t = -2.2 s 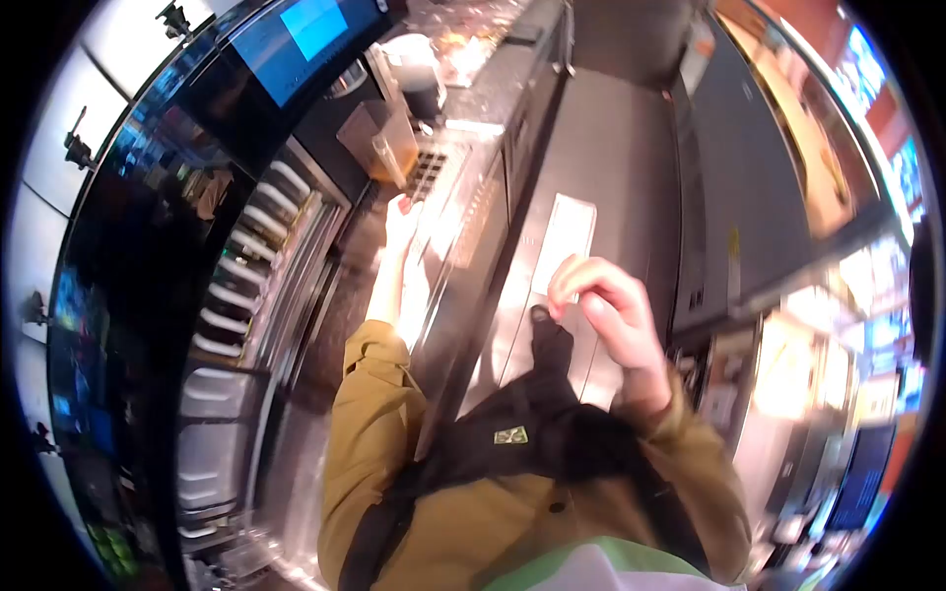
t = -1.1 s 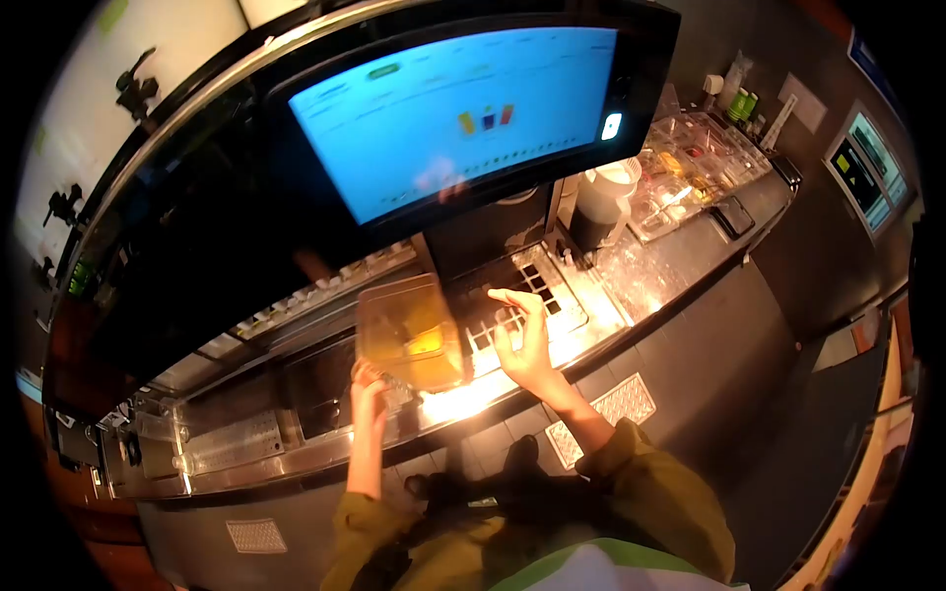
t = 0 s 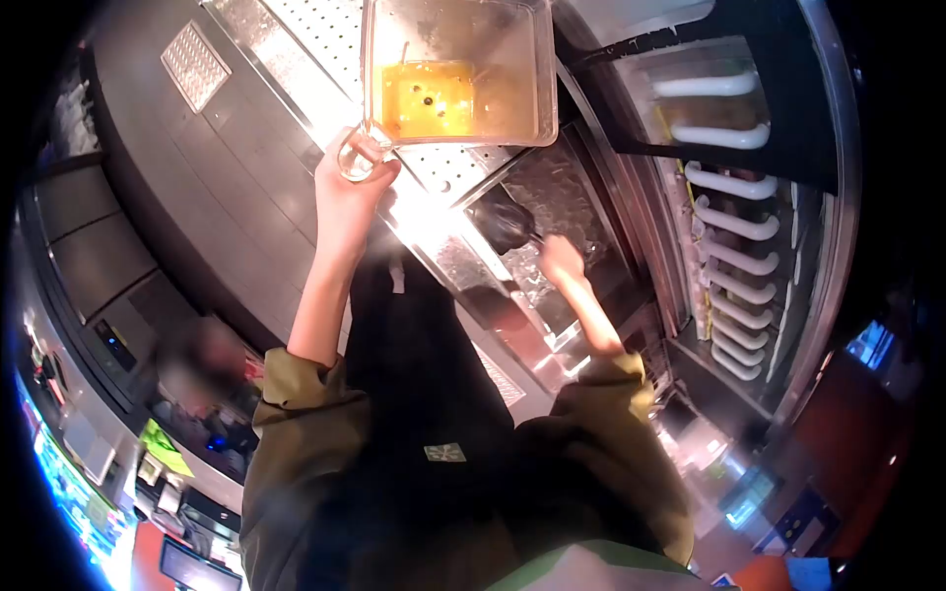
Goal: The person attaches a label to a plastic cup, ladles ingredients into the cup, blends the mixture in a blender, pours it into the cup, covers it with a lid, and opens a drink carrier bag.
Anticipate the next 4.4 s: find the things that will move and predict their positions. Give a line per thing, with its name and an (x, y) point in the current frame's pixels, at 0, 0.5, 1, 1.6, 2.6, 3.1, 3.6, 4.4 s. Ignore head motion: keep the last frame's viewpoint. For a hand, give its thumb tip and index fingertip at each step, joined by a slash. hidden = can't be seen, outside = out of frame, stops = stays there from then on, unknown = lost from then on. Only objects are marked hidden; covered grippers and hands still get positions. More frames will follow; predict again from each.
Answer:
clear blender jar with yellow contents: (455, 77) (439, 124) (458, 121) (362, 127) (449, 227) (471, 228) (461, 229) (454, 241)
metal ice scoop: (506, 225) (520, 187) (546, 195) (630, 160) (544, 252) (533, 199) (582, 207) (660, 150)
left hand: (393, 161)/(378, 147) (413, 180)/(385, 152) (411, 187)/(392, 160) (413, 207)/(403, 184) (461, 198)/(436, 174) (439, 169)/(418, 147) (434, 162)/(410, 127) (442, 169)/(431, 142)
right hand: (540, 250)/(544, 249) (530, 204)/(533, 207) (547, 239)/(543, 240) (678, 263)/(659, 234) (530, 244)/(534, 240) (534, 213)/(527, 215) (586, 250)/(577, 248) (698, 183)/(687, 154)

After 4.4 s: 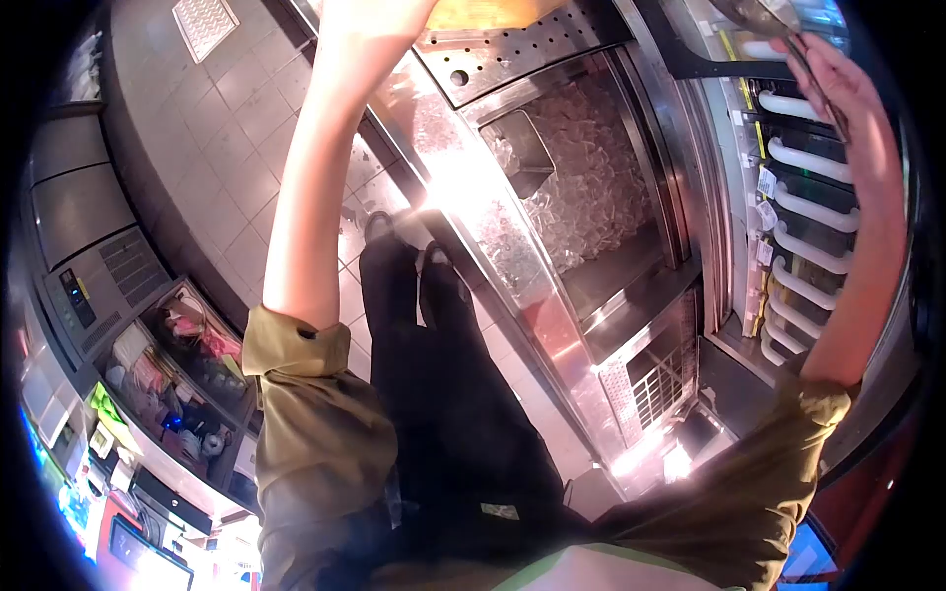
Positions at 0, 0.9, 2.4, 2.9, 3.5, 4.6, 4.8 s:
clear blender jar with yellow contents: (488, 12) outside hidden hidden hidden hidden hidden
metal ice scoop: (760, 18) (663, 116) hidden hidden hidden hidden hidden
left hand: outside outside (630, 524)/(636, 513) (624, 547)/(630, 539) (627, 553)/(630, 549) (646, 532)/(649, 531) (644, 530)/(646, 530)
right hand: (814, 51)/(786, 34) (700, 200)/(686, 182) (539, 540)/(544, 538) (524, 564)/(525, 561) (574, 557)/(574, 555) (640, 526)/(639, 525) (641, 528)/(640, 527)

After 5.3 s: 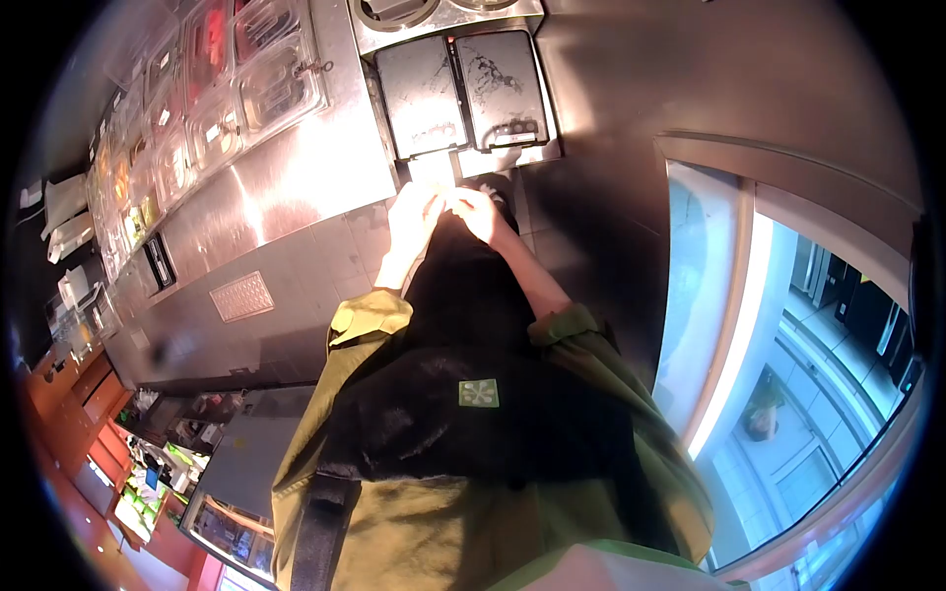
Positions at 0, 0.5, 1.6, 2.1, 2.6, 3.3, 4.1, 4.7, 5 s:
white and green order label: (432, 174) (451, 176) (641, 247) (719, 262) (668, 295) (575, 314) (550, 262) (546, 274) (620, 297)
left hand: (445, 197)/(444, 192) (408, 137)/(407, 131) (585, 273)/(603, 273) (606, 224)/(616, 202) unknown
right hand: (451, 203)/(444, 201) (461, 195)/(464, 175) (674, 262)/(672, 257) (738, 281)/(738, 278) (684, 320)/(684, 319) (587, 341)/(584, 343) (570, 289)/(565, 291) (563, 298)/(562, 299) (631, 311)/(640, 309)

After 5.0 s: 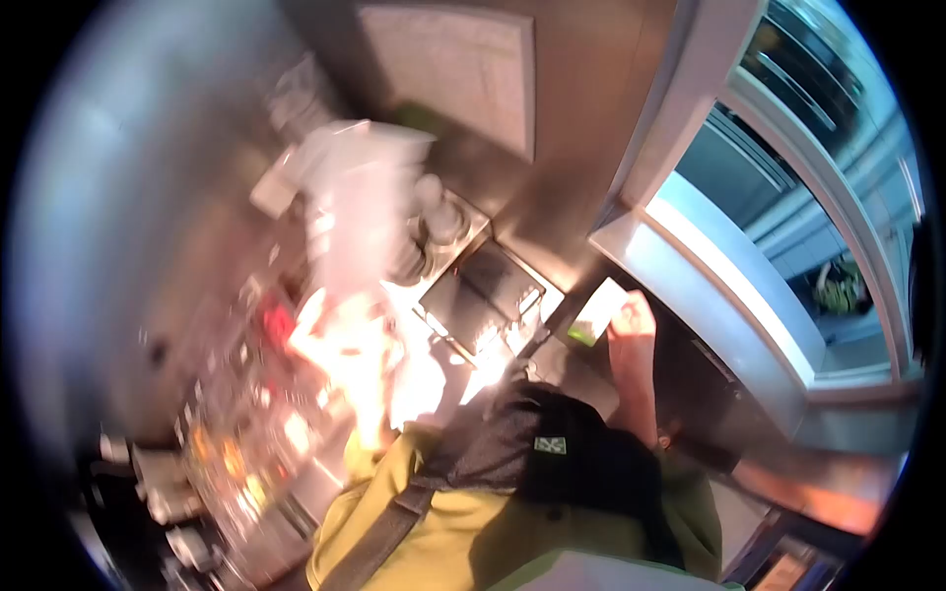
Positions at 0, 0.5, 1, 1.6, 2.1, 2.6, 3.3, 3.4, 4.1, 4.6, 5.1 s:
white and green order label: (597, 312) (725, 430) (652, 533) (537, 533) outside outside (192, 542) (187, 530) stops
tall translucent plastic cup: (359, 214) (648, 379) (599, 487) (525, 509) outside outside (202, 534) (200, 525) (222, 521) (217, 518) (207, 514)
clear square container lid: hidden hidden hidden hidden (196, 446) (196, 446) (188, 449) (188, 444) (171, 425) stops
short steel ladle: hidden hidden hidden hidden hidden hidden (213, 411) (213, 411) (213, 411) (204, 438) (208, 431)
left hand: (397, 319)/(337, 315) (661, 459)/(619, 464) (633, 535)/(598, 574) (583, 553)/(517, 564) outside outside (184, 537)/(184, 528) (180, 526)/(181, 516) (189, 518)/(195, 509) (189, 516)/(192, 508) (186, 518)/(185, 509)
right hand: (607, 313)/(610, 309) (739, 424)/(742, 410) (670, 524)/(675, 515) (550, 553)/(513, 508) outside (265, 564)/(262, 560) (193, 445)/(192, 442) (194, 440)/(191, 437) (186, 410)/(185, 404) (191, 441)/(193, 438) (206, 441)/(210, 447)

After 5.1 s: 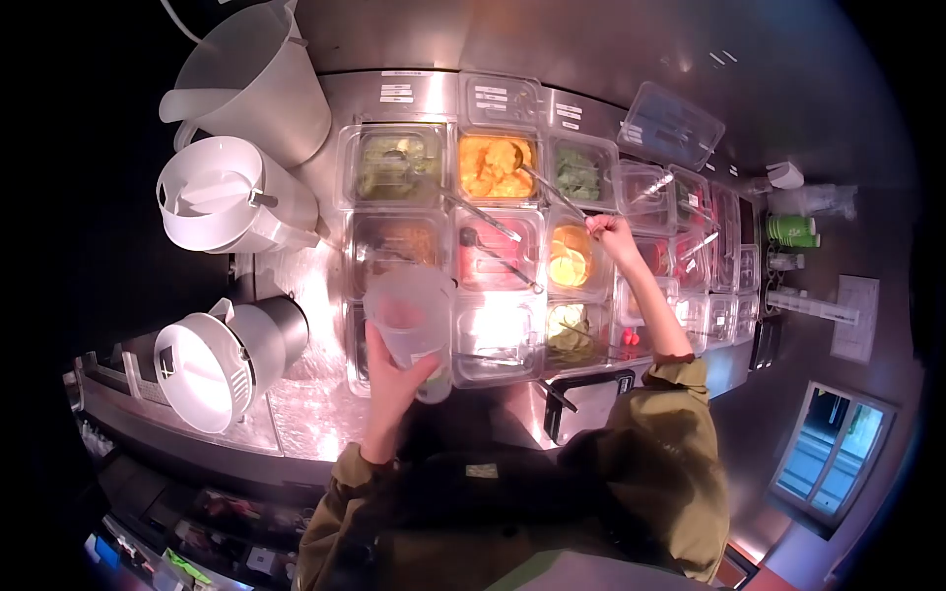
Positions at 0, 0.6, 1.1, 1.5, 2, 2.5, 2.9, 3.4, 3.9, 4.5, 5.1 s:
tall translucent plastic cup: (412, 328) (462, 182) (517, 165) (509, 182) (405, 232) (384, 305) (361, 341) (353, 419) (347, 531) (322, 515) (331, 460)
clear square container lid: (501, 100) (501, 100) (501, 100) (501, 100) (501, 100) (502, 100) (507, 111) (491, 170) stops
short steel ladle: (544, 185) (563, 174) (591, 197) (582, 213) (550, 181) (523, 182) stops
small white round pitcher lid: (208, 194) (208, 194) (208, 194) (208, 194) (208, 194) (208, 194) (208, 194) (203, 198) (364, 313) (379, 326) (379, 326)
long-handled steel ladle: hidden hidden hidden hidden hidden hidden hidden hidden hidden (238, 204) (221, 224)
left hand: (438, 353)/(399, 301) (485, 199)/(456, 150) (549, 191)/(487, 132) (541, 207)/(482, 148) (439, 262)/(381, 213) (425, 337)/(354, 282) (409, 363)/(338, 317) (401, 436)/(322, 378) (376, 529)/(319, 491) (347, 523)/(293, 477) (362, 491)/(314, 431)
right hand: (586, 219)/(587, 235) (615, 236)/(613, 240) (665, 289)/(671, 264) (657, 295)/(659, 272) (593, 209)/(595, 207) (521, 119)/(517, 113) (508, 129)/(505, 121) (221, 230)/(211, 186) (373, 365)/(369, 354) (233, 218)/(248, 182) (243, 211)/(243, 206)

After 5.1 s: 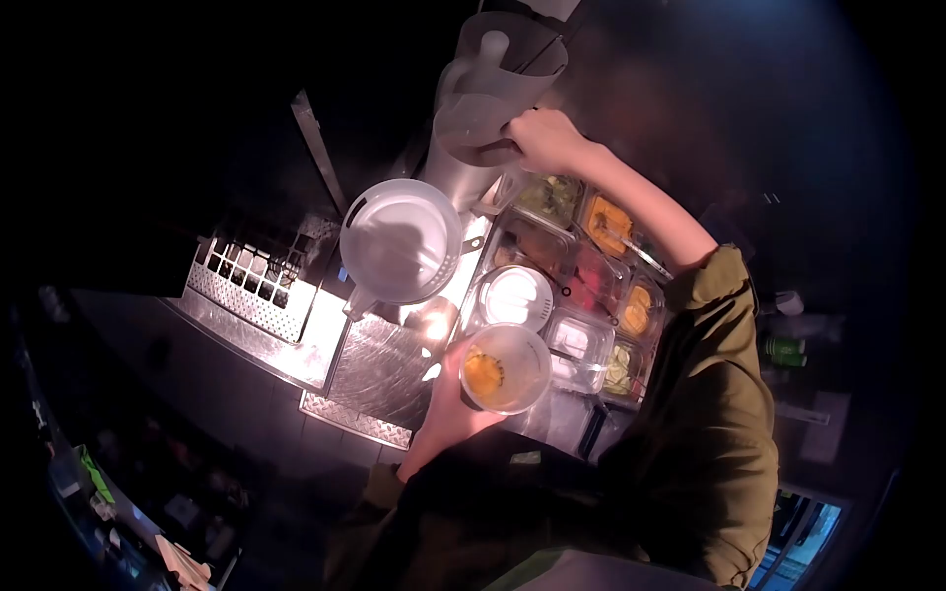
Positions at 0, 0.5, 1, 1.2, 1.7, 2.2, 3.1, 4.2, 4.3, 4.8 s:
tall translucent plastic cup: (501, 369) (509, 363) (515, 357) (514, 359) (522, 356) (521, 348) (520, 218) (536, 206) (543, 211) (553, 254)
long-handled steel ladle: (492, 146) (479, 147) (495, 155) (516, 170) (497, 164) (487, 144) (537, 130) (603, 214) (607, 225) (568, 139)
left hand: (518, 407)/(498, 338) (522, 399)/(502, 333) (526, 393)/(495, 328) (526, 394)/(496, 332) (530, 391)/(502, 332) (529, 383)/(501, 322) (548, 237)/(488, 207) (567, 217)/(507, 182) (574, 222)/(515, 184) (567, 284)/(526, 230)
right hand: (527, 150)/(521, 147) (492, 155)/(491, 149) (562, 184)/(544, 162) (580, 233)/(557, 199) (549, 173)/(542, 168) (505, 134)/(500, 131) (581, 98)/(582, 96) (654, 304)/(655, 282) (656, 315)/(659, 292) (608, 177)/(613, 166)

